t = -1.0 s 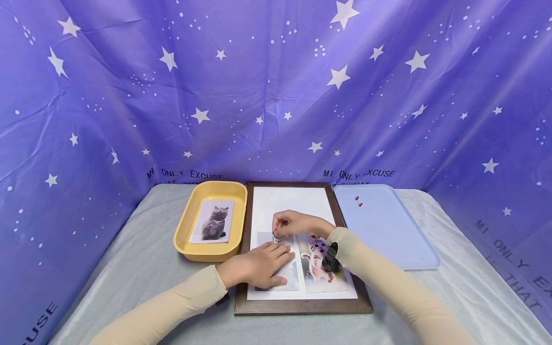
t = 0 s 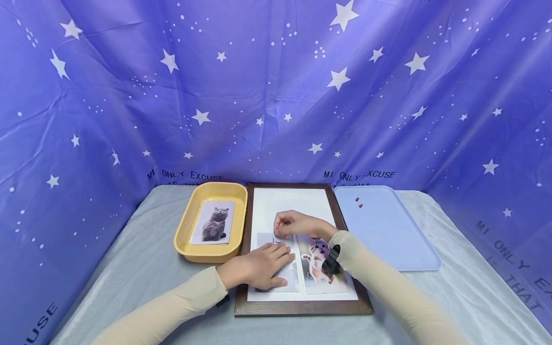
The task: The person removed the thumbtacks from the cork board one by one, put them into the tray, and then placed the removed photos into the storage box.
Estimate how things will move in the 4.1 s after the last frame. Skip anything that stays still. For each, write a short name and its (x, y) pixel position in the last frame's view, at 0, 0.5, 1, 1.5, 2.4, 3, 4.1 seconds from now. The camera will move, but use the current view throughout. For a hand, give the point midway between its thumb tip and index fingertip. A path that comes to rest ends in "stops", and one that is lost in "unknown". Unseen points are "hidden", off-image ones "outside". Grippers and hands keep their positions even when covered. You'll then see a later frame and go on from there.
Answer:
red thumbtack: (276, 232) (276, 231) (278, 225) (308, 201) (358, 187) (365, 191) (351, 201)
right hand: (280, 234) (279, 233) (283, 227) (312, 205) (363, 187) (370, 191) (356, 202)

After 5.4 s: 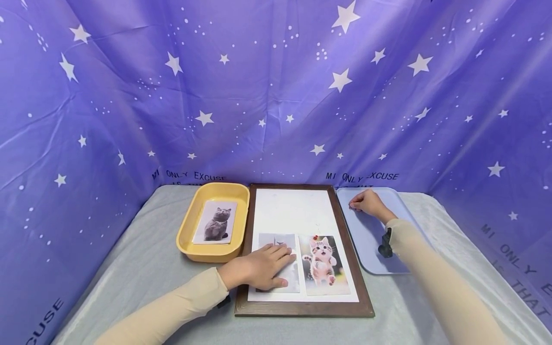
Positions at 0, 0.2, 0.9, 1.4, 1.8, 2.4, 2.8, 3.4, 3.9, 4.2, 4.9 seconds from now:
right hand: (356, 206) (355, 206) (355, 206) (353, 201) (340, 193) (303, 208) (290, 222) (284, 228) (285, 230) (285, 233) (287, 235)

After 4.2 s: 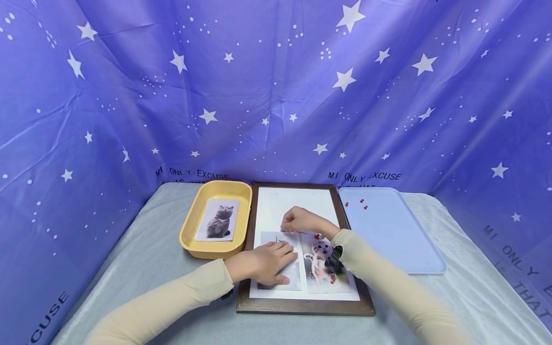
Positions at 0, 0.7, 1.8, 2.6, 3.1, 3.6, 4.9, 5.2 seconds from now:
pale gray cat photo: (280, 260) (280, 258) (278, 259) (276, 260) (276, 243) (266, 213) (233, 191) (227, 199)
left hand: (298, 270) (298, 270) (251, 194) (201, 193) (199, 199) stops
right hand: (287, 232) (289, 233) (287, 237) (290, 233) (294, 217) (291, 192) (259, 174) (249, 179)

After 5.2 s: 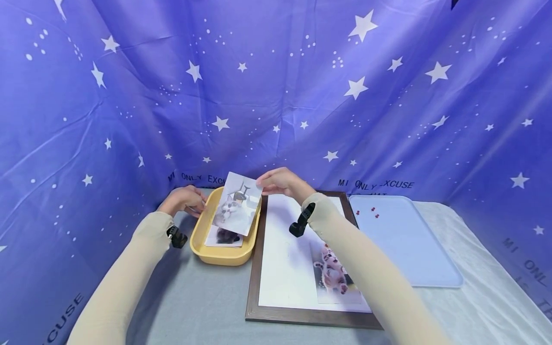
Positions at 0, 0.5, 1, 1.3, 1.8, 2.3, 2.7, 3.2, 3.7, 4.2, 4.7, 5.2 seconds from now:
pale gray cat photo: (237, 204) (232, 210) (231, 212) (230, 214) (228, 216) (228, 218) (227, 220) (226, 222) (226, 224) stops
right hand: (260, 184) (251, 190) (250, 192) (250, 194) (248, 196) (248, 198) (248, 199) (247, 201) (247, 202) (246, 203) (246, 201) (250, 200)

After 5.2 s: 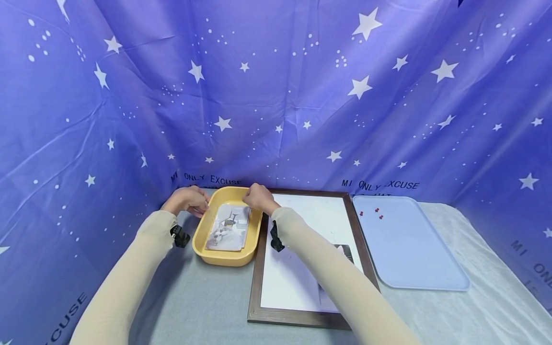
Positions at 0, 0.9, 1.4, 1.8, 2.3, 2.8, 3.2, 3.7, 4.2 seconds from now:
left hand: (212, 208) (211, 209) (211, 207) (217, 196) (258, 185) (305, 211) (328, 246) (341, 277) (343, 288)
right hand: (253, 200) (246, 200) (243, 204) (245, 207) (267, 205) (297, 210) (316, 217) (332, 229) (332, 244)

